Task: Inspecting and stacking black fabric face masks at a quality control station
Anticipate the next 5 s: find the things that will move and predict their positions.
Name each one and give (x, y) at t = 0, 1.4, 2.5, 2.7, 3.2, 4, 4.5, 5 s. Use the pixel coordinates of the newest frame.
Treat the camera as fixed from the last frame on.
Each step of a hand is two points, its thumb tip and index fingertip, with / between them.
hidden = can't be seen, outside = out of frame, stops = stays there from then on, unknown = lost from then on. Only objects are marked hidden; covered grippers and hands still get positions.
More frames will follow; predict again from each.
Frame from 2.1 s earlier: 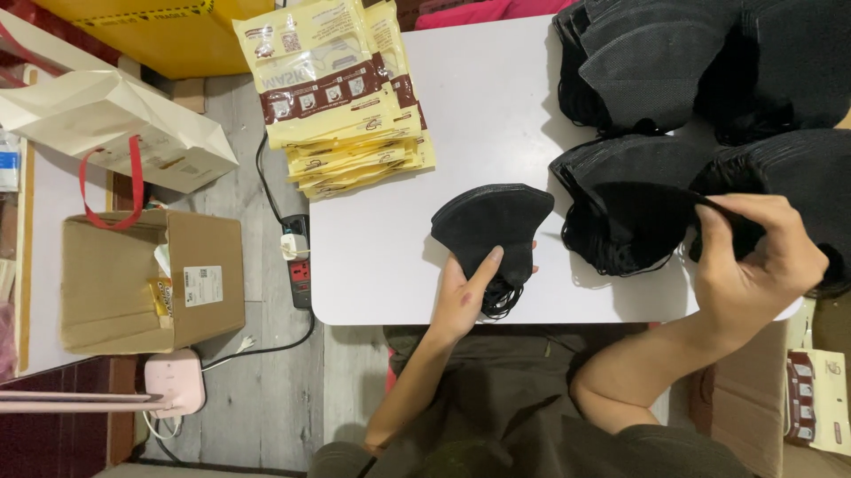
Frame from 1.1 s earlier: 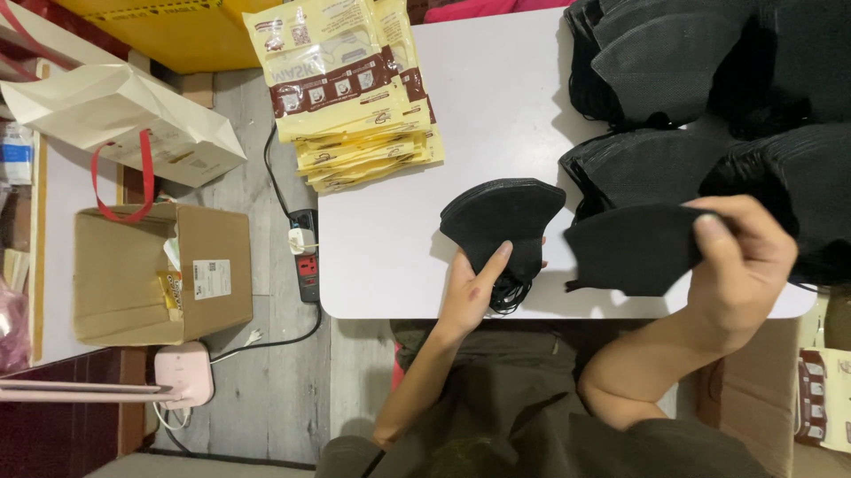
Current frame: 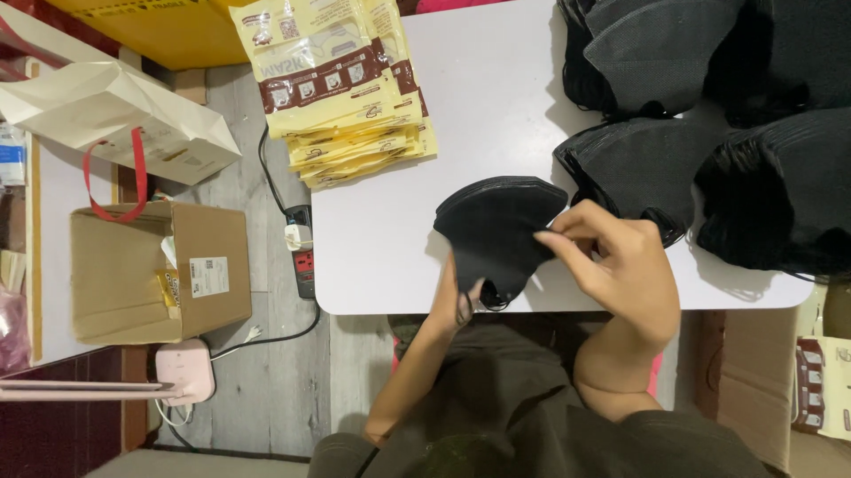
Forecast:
stack of black face masks: (500, 212) (494, 237) (495, 236) (497, 235) (500, 236) (502, 232) (510, 229) (508, 226)
left hand: (487, 273)/(471, 238) (487, 260)/(491, 246) (454, 247)/(483, 222) (475, 253)/(487, 224) (520, 257)/(510, 250) (523, 254)/(519, 241) (520, 251)/(518, 247) (510, 249)/(522, 236)
right hand: (547, 234)/(552, 236) (539, 212)/(513, 210) (519, 213)/(511, 172) (520, 213)/(514, 174) (522, 217)/(526, 174) (522, 210)/(528, 176) (545, 208)/(557, 175) (652, 166)/(668, 153)

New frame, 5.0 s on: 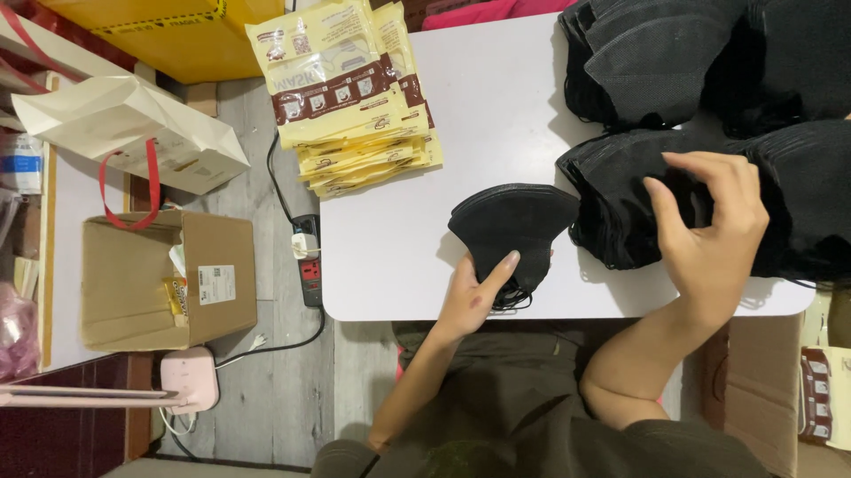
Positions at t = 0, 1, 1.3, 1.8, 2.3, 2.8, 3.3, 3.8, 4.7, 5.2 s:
left hand: (515, 255)/(527, 242) (515, 254)/(514, 237) (511, 251)/(512, 232) stops
right hand: (654, 174)/(669, 161) (660, 180)/(669, 146) (658, 182)/(671, 139) (658, 184)/(675, 137) (656, 184)/(676, 139) (654, 183)/(670, 146) (656, 182)/(669, 147) (658, 181)/(666, 149) (658, 180)/(677, 139) (662, 176)/(683, 147)

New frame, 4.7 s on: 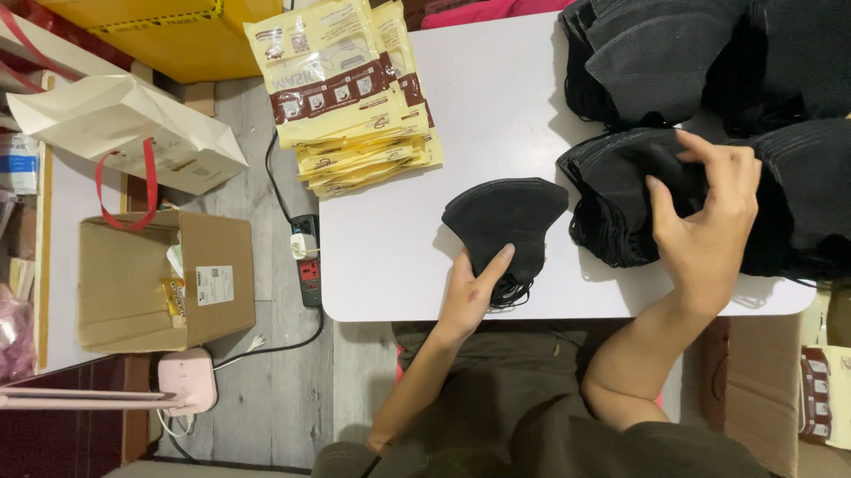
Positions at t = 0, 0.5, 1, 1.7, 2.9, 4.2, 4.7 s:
black fabric face mask: (641, 175) (646, 177) (649, 186) (653, 194) (675, 209) (623, 239) (580, 276)
right hand: (657, 177)/(676, 136) (661, 174)/(681, 144) (683, 168)/(681, 153) (679, 176)/(692, 168) (745, 181)/(743, 180) (673, 215)/(676, 201) (612, 255)/(616, 253)

